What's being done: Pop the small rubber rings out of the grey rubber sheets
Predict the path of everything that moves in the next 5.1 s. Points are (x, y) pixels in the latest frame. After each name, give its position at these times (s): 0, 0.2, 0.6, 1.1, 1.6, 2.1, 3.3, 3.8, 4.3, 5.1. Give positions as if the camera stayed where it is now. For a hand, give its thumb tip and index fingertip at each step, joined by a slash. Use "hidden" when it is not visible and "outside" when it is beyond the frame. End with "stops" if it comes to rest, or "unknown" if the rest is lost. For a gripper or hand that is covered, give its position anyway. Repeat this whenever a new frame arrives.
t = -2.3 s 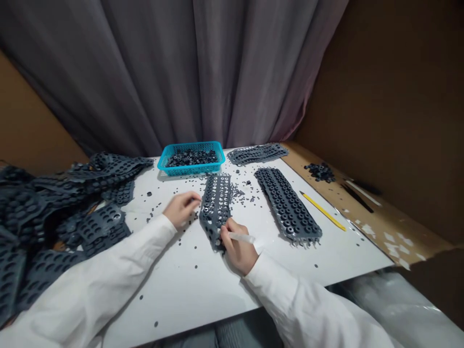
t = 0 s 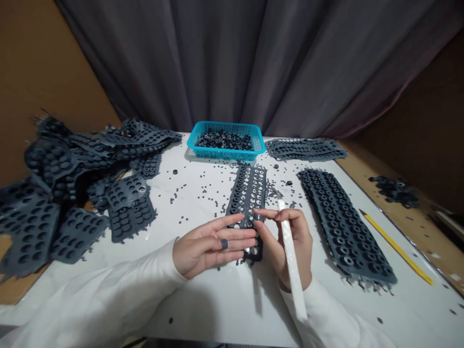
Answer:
white craft knife: (291, 257) (290, 256) (290, 258) (289, 256) (285, 276) (280, 278) (332, 200) (442, 181) outside (281, 246)
small dark rubber ring: (224, 244) (223, 251) (224, 253) (224, 252) (229, 244) (229, 244) (313, 171) hidden hidden hidden
small dark rubber ring: (257, 217) (256, 217) (256, 217) (258, 219) (250, 249) (244, 250) (306, 181) hidden hidden hidden
left hand: (227, 247)/(243, 218) (229, 254)/(246, 222) (230, 252)/(247, 224) (231, 250)/(247, 229) (227, 237)/(231, 240) (229, 239)/(230, 239) (235, 230)/(230, 227) unknown
right hand: (259, 223)/(278, 222) (259, 223)/(277, 222) (258, 223)/(276, 223) (259, 223)/(279, 223) (253, 257)/(277, 261) (250, 260)/(274, 269) (310, 186)/(317, 181) (443, 177)/(460, 177) (414, 145)/(391, 141) (254, 235)/(255, 251)

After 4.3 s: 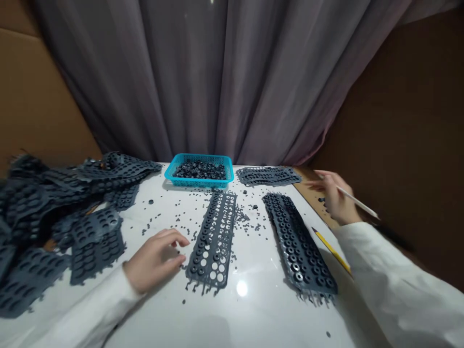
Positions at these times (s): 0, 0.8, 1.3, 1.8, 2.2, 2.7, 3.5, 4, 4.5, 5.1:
white craft knife: (352, 198) (238, 268) (231, 270) (228, 284) (227, 283) (241, 278) (242, 291) (257, 278) (350, 194) (244, 243)
small dark rubber ring: hidden hidden hidden hidden (190, 239) (186, 244) (194, 252) (228, 240) hidden hidden
left hand: (187, 260)/(190, 253) (197, 272)/(204, 270) (193, 273)/(201, 270) (199, 270)/(197, 271) (190, 239)/(190, 240) (187, 243)/(190, 242) (194, 242)/(196, 259) (198, 250)/(203, 260) (195, 252)/(195, 250) (193, 262)/(198, 256)
right hand: (322, 178)/(313, 174) (215, 260)/(217, 277) (205, 263)/(208, 280) (204, 270)/(209, 286) (205, 269)/(210, 286) (213, 259)/(212, 273) (215, 250)/(208, 251) (231, 241)/(247, 239) (344, 194)/(357, 191) (222, 227)/(214, 239)

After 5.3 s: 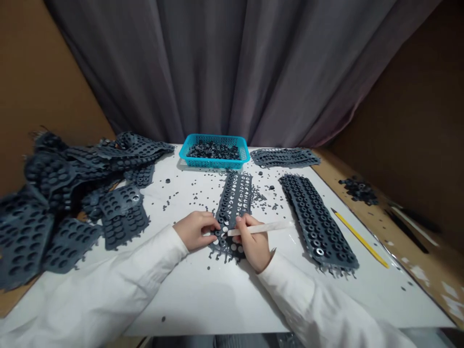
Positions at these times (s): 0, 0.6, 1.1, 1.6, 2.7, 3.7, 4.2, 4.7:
white craft knife: (257, 228) (254, 234) (253, 234) (260, 235) (252, 246) (369, 171) (360, 165) (344, 176)
small dark rubber ring: hidden hidden hidden (211, 214) (222, 224) hidden hidden hidden
left hand: (215, 236)/(220, 231) (218, 236)/(220, 235) (214, 218)/(213, 220) (212, 213)/(211, 214) (222, 218)/(222, 228) (216, 231)/(220, 230) stops
right hand: (238, 216)/(240, 234) (233, 222)/(240, 237) (235, 222)/(243, 236) (235, 221)/(240, 236) (228, 227)/(244, 226) (369, 170)/(374, 166) (349, 163)/(357, 163) (343, 173)/(341, 172)

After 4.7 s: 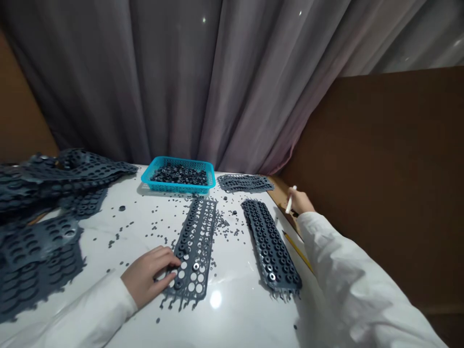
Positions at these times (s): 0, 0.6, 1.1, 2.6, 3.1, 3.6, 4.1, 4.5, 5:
white craft knife: (290, 202) (253, 222) (211, 252) (206, 260) (218, 260) (215, 256) (211, 257) (209, 259) (216, 258)
left hand: (173, 270)/(180, 267) (173, 268)/(178, 261) (174, 268)/(181, 265) (178, 259)/(179, 263) (168, 246)/(170, 244) (162, 253)/(164, 246) (179, 259)/(183, 258) (185, 257)/(183, 264) (164, 234)/(162, 236)
right hand: (289, 200)/(288, 198) (232, 212)/(223, 216) (190, 247)/(191, 267) (188, 254)/(195, 271) (194, 248)/(193, 265) (193, 248)/(192, 262) (191, 249)/(191, 263) (191, 251)/(193, 264) (196, 245)/(193, 259)

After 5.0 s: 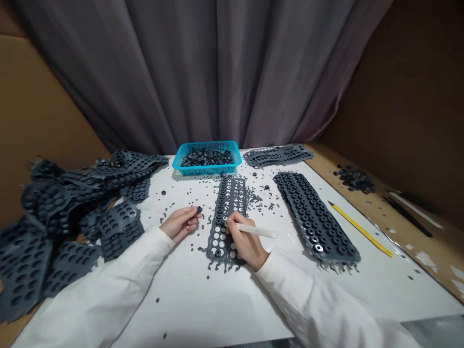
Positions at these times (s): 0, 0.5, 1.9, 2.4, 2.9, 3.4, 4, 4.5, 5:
white craft knife: (252, 229) (252, 227) (249, 225) (243, 230) (259, 217) (251, 211) (249, 235) (239, 235) (238, 236)
small dark rubber ring: hidden hidden hidden hidden hidden (200, 213) (208, 217) (211, 222) (201, 261)
small dark rubber ring: (199, 209) (205, 216) hidden hidden hidden (205, 209) (212, 212) (219, 215) (212, 223)
small dark rubber ring: hidden hidden hidden hidden (206, 201) (212, 206) (219, 209) (226, 213) (217, 218)
left hand: (199, 210)/(198, 212) (205, 215)/(202, 218) (221, 225)/(226, 224) (218, 214)/(219, 217) (206, 200)/(208, 201) (203, 209)/(209, 202) (213, 213)/(218, 206) (216, 216)/(222, 206) (217, 218)/(224, 210)
right hand: (229, 218)/(229, 230) (233, 217)/(232, 226) (229, 217)/(229, 228) (228, 219)/(230, 229) (234, 204)/(232, 213) (230, 208)/(230, 216) (227, 211)/(221, 210) (226, 218)/(232, 216) (224, 221)/(229, 216)

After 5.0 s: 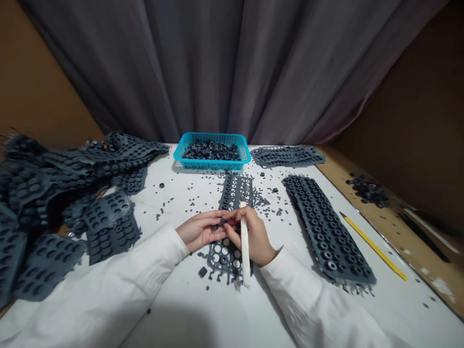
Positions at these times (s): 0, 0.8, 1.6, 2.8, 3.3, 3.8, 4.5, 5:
white craft knife: (245, 246) (221, 299) (253, 242) (257, 215) (254, 216) (257, 218) (254, 244) (294, 220)
small dark rubber ring: (215, 227) (211, 222) (204, 162) hidden hidden hidden hidden hidden
small dark rubber ring: (222, 222) (220, 220) (210, 159) hidden hidden hidden hidden hidden
small dark rubber ring: hidden hidden hidden hidden hidden (212, 201) (212, 202) (264, 197)
left hand: (221, 222)/(229, 213) (217, 218)/(226, 212) (199, 149)/(212, 150) (222, 222)/(227, 222) (226, 220)/(226, 226) (214, 202)/(212, 199) (215, 202)/(210, 202) (226, 215)/(226, 212)
right hand: (229, 226)/(237, 223) (202, 292)/(203, 290) (241, 210)/(250, 213) (240, 209)/(240, 223) (239, 211)/(242, 224) (240, 209)/(239, 223) (233, 220)/(231, 220) (269, 197)/(279, 194)

